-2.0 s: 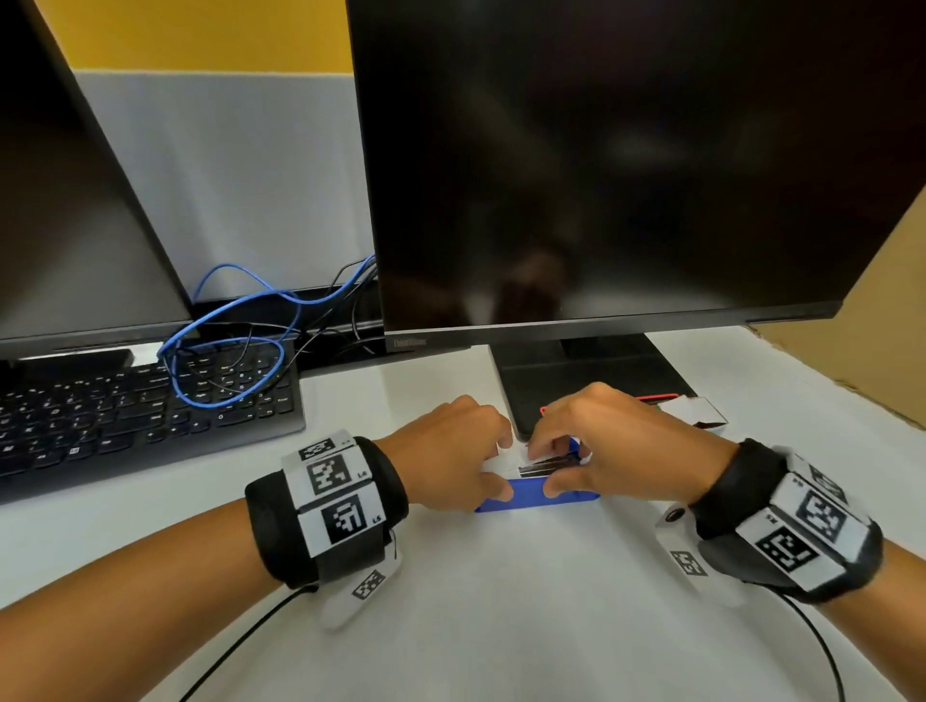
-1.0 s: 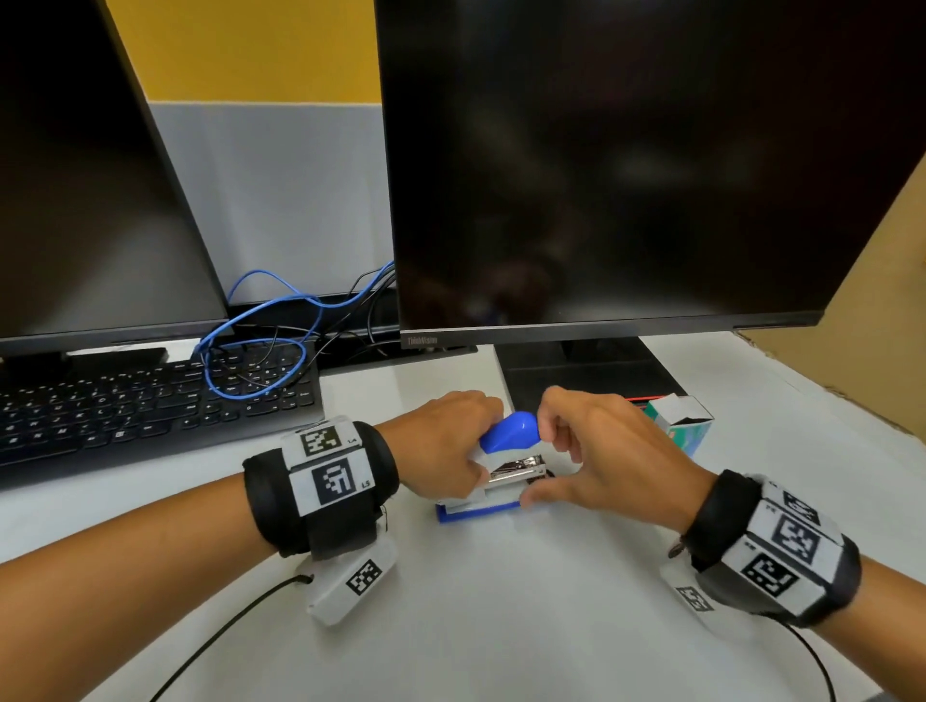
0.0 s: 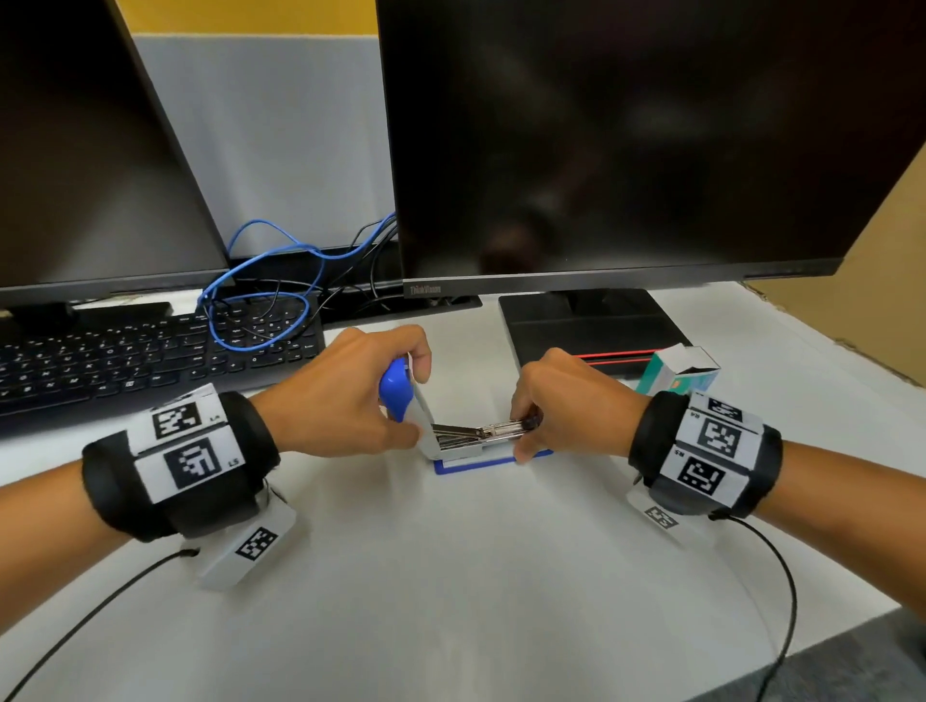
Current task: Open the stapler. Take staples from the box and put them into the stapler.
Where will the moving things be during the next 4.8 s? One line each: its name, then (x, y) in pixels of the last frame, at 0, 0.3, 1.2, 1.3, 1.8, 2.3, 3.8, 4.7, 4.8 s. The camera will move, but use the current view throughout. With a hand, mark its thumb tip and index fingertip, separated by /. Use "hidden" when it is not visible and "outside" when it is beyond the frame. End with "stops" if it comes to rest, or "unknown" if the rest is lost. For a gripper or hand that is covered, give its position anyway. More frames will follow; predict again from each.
blue and white stapler: (475, 439) (468, 443) (462, 444) (462, 445) (478, 446) (494, 466) (475, 469) stops
small green staple box: (679, 372) (679, 372) (679, 372) (679, 372) (658, 394) (519, 405) (466, 436) (456, 433) (455, 426)
left hand: (424, 432)/(419, 385) (414, 437)/(406, 407) (383, 481)/(366, 443) (403, 489)/(388, 440) (444, 458)/(456, 437) (465, 472)/(472, 436) (478, 442)/(469, 381) (469, 430)/(463, 365) (462, 422)/(459, 358)
right hand: (502, 451)/(513, 429) (502, 452)/(511, 428) (530, 456)/(535, 423) (550, 444)/(547, 406) (663, 413)/(640, 373) (519, 424)/(500, 363) (487, 415)/(475, 416) (486, 404)/(485, 409) (484, 389)/(486, 395)

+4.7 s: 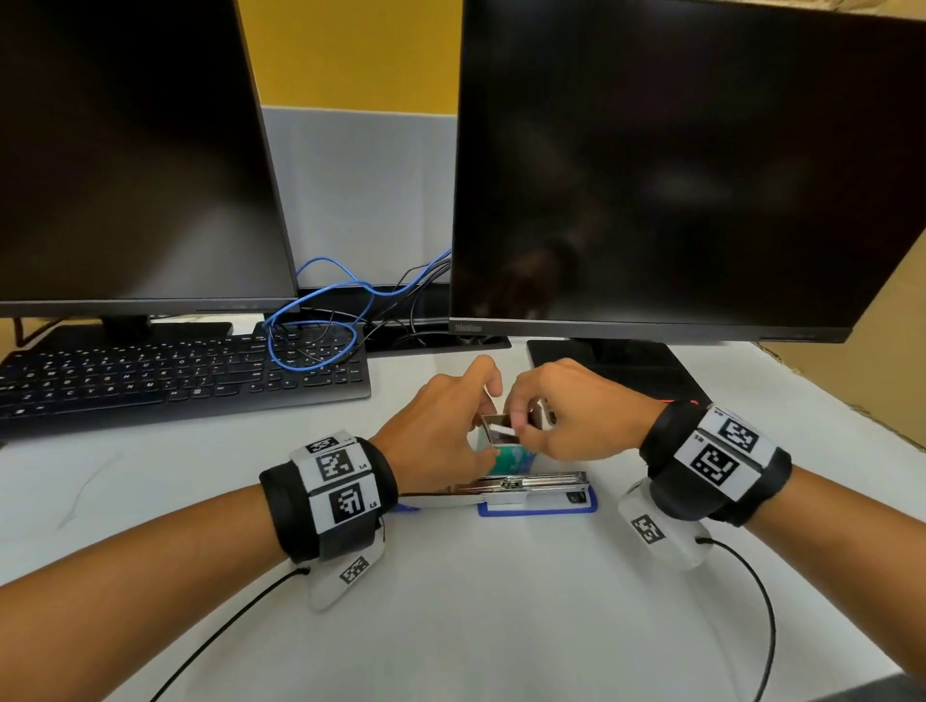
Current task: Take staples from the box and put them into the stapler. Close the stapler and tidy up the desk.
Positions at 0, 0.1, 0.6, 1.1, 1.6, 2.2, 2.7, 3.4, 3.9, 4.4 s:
blue and white stapler: (506, 492) (506, 492) (506, 492) (506, 492) (524, 494) (523, 495) (500, 494) (500, 494) (490, 493) (488, 489)
silver strip of staples: (502, 428) (503, 413) (510, 406) (521, 419) (530, 478) hidden hidden hidden hidden hidden
left hand: (502, 456)/(501, 397) (496, 449)/(497, 390) (500, 403)/(513, 392) (520, 430)/(518, 412) (515, 494)/(510, 476) (512, 490)/(533, 462) (489, 421)/(488, 392) (481, 428)/(486, 387) (380, 518)/(377, 489) (424, 443)/(432, 425)
right hand: (518, 434)/(517, 439) (517, 420)/(519, 426) (514, 406)/(509, 407) (519, 430)/(512, 411) (540, 479)/(536, 474) (547, 490)/(544, 466) (526, 437)/(514, 417) (537, 431)/(521, 405) (555, 493)/(537, 470) (531, 491)/(517, 468)

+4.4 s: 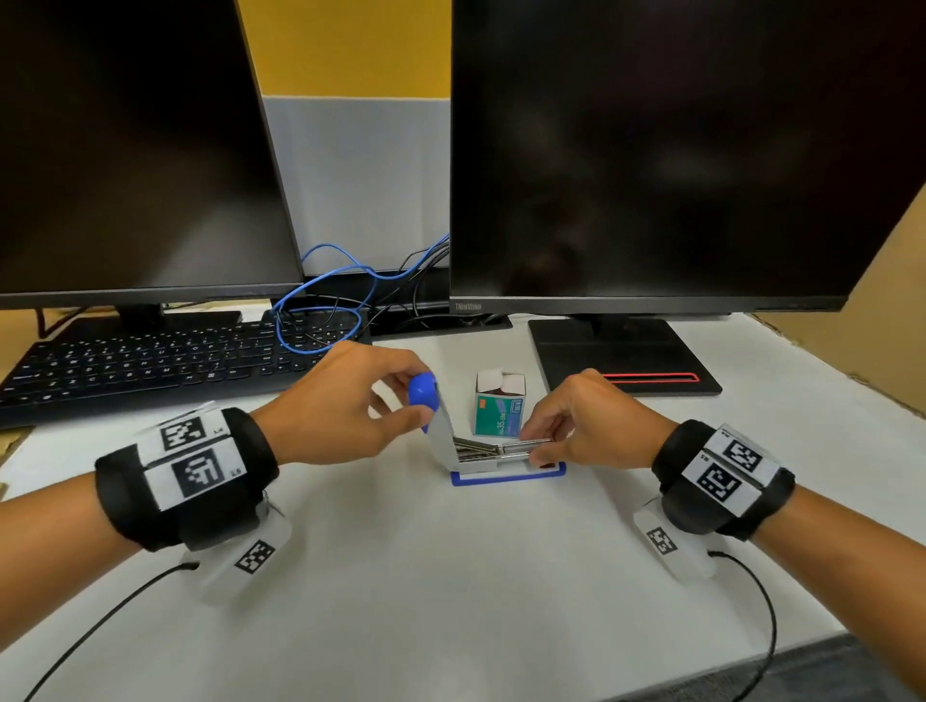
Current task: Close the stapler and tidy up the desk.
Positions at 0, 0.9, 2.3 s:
blue and white stapler: (489, 456) (489, 452) (409, 403)
small green staple box: (499, 405) (498, 398) (522, 383)
left hand: (427, 412)/(434, 396) (469, 458)/(481, 430) (391, 413)/(395, 385)
right hand: (531, 458)/(517, 439) (512, 403)/(502, 357) (535, 384)/(521, 349)

